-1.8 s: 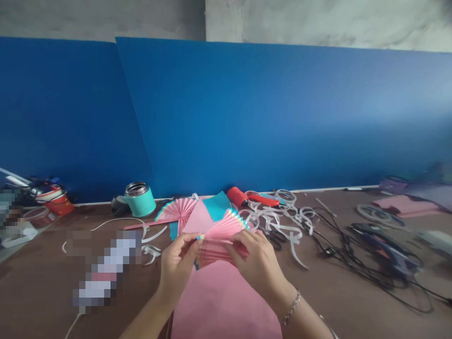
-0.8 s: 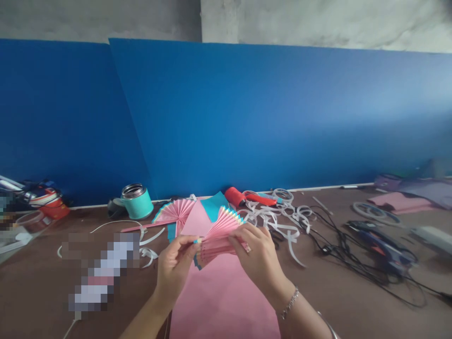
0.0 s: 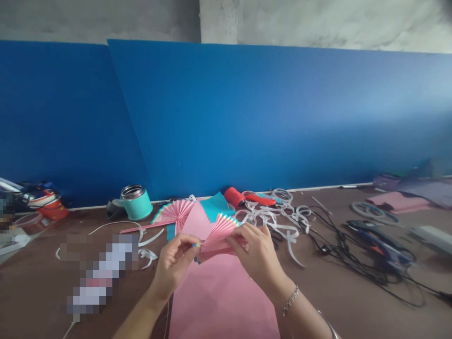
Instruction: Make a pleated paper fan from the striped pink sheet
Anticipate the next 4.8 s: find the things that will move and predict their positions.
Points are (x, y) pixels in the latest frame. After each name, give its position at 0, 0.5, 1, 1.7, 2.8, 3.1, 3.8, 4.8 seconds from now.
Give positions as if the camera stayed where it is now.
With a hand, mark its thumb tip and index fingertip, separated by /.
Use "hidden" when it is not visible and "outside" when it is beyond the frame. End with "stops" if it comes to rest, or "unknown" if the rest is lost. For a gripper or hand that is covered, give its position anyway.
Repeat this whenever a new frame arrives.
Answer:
left hand: (197, 246)/(199, 246) (207, 250)/(204, 236) (203, 249)/(207, 235) (208, 253)/(211, 249) (203, 247)/(209, 243) (203, 250)/(209, 245) (203, 249)/(207, 246) (218, 254)/(219, 269)
right hand: (232, 234)/(233, 243) (226, 240)/(225, 251) (226, 240)/(226, 251) (218, 248)/(218, 261) (226, 239)/(221, 241) (225, 237)/(228, 238) (228, 239)/(229, 233) (221, 242)/(224, 233)

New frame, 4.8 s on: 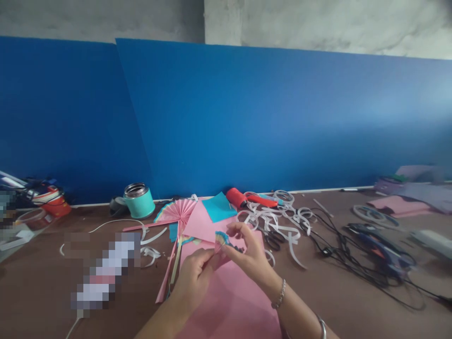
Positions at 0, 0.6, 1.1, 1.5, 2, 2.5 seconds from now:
pleated pink paper with striped edges: (220, 247) (219, 263) (219, 266) (220, 268) (218, 264) (223, 259)
left hand: (221, 253)/(222, 269) (212, 247)/(215, 246) (220, 253)/(227, 259) (228, 263)/(230, 258) (220, 259)/(215, 238) (215, 260)/(217, 258)
right hand: (224, 242)/(227, 233) (225, 243)/(224, 240) (217, 250)/(223, 250) (215, 250)/(228, 250) (213, 264)/(217, 262) (216, 260)/(221, 262)

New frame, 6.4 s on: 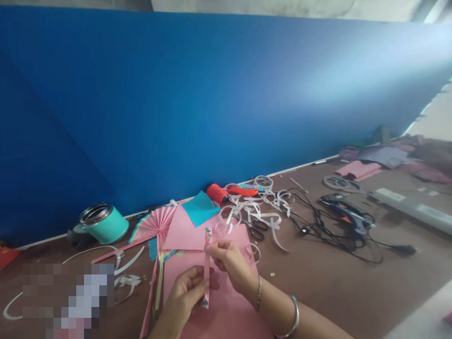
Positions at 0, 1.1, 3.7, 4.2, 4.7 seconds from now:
pleated pink paper with striped edges: (207, 267) (212, 262) (178, 264) (184, 264) (196, 262)
grey flask lid with red button: (77, 237) (77, 237) (61, 235) (97, 203) (94, 208)
left hand: (213, 278)/(214, 276) (211, 291)/(217, 284) (72, 223)/(63, 220) (86, 199)/(92, 195) (85, 204)/(89, 197)
right hand: (207, 249)/(216, 256) (218, 235)/(224, 239) (187, 231)/(190, 236) (193, 230)/(196, 233) (204, 227)/(206, 230)

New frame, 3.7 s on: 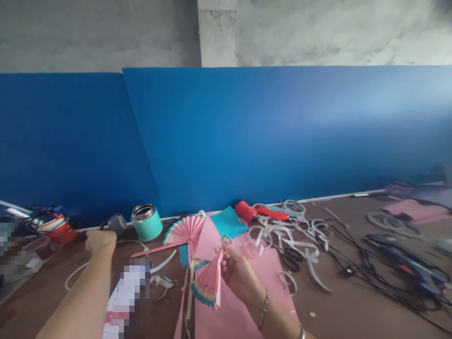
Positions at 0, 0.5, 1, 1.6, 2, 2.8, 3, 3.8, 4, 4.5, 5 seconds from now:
pleated pink paper with striped edges: (213, 275) (219, 276) (231, 277) (235, 276) (234, 289) (243, 277) (244, 275) (236, 253) (236, 252) (225, 268) (230, 312)
grey flask lid with red button: (115, 225) (148, 202) (144, 206) stops
left hand: (122, 216)/(116, 213) (139, 197)/(142, 195) (138, 201)/(140, 196) (232, 251)/(229, 244) (248, 274)/(251, 278) (253, 291)/(252, 282) (252, 290)/(249, 282) (224, 257)/(221, 257) (223, 256)/(217, 248) (210, 248)/(212, 251) (244, 272)/(240, 283)
right hand: (223, 243)/(223, 249) (230, 243)/(230, 247) (241, 241)/(240, 245) (242, 248)/(243, 252) (241, 258)/(239, 272) (250, 249)/(246, 248) (253, 246)/(249, 245) (254, 248)/(258, 246) (254, 249)/(259, 248) (242, 267)/(242, 265) (240, 264)/(238, 266)

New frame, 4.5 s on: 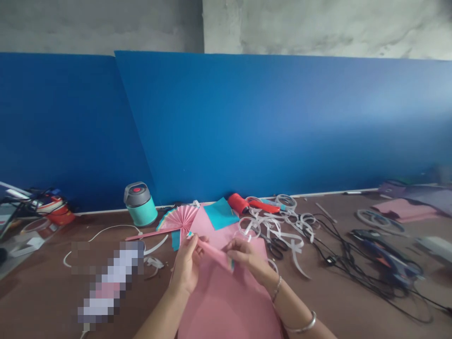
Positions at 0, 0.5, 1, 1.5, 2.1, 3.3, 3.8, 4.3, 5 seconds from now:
pleated pink paper with striped edges: (212, 252) (212, 290) (214, 263) (215, 247) hidden (208, 260) (208, 258) (205, 255) (206, 262)
left hand: (199, 234)/(201, 237) (228, 256)/(224, 266) (203, 236)/(203, 234) (212, 246)/(214, 236) unknown
right hand: (228, 252)/(228, 251) (225, 249)/(223, 251) (231, 241)/(230, 244) (224, 254)/(225, 259) (233, 247)/(229, 237) (231, 265)/(228, 257) (226, 265)/(226, 258) (227, 260)/(222, 258) (229, 249)/(226, 249)

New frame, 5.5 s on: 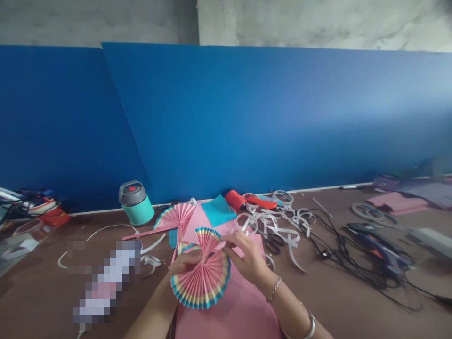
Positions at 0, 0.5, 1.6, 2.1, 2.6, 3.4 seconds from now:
pleated pink paper with striped edges: (203, 266) (202, 267) (202, 254) (203, 264) (204, 257) (206, 250)

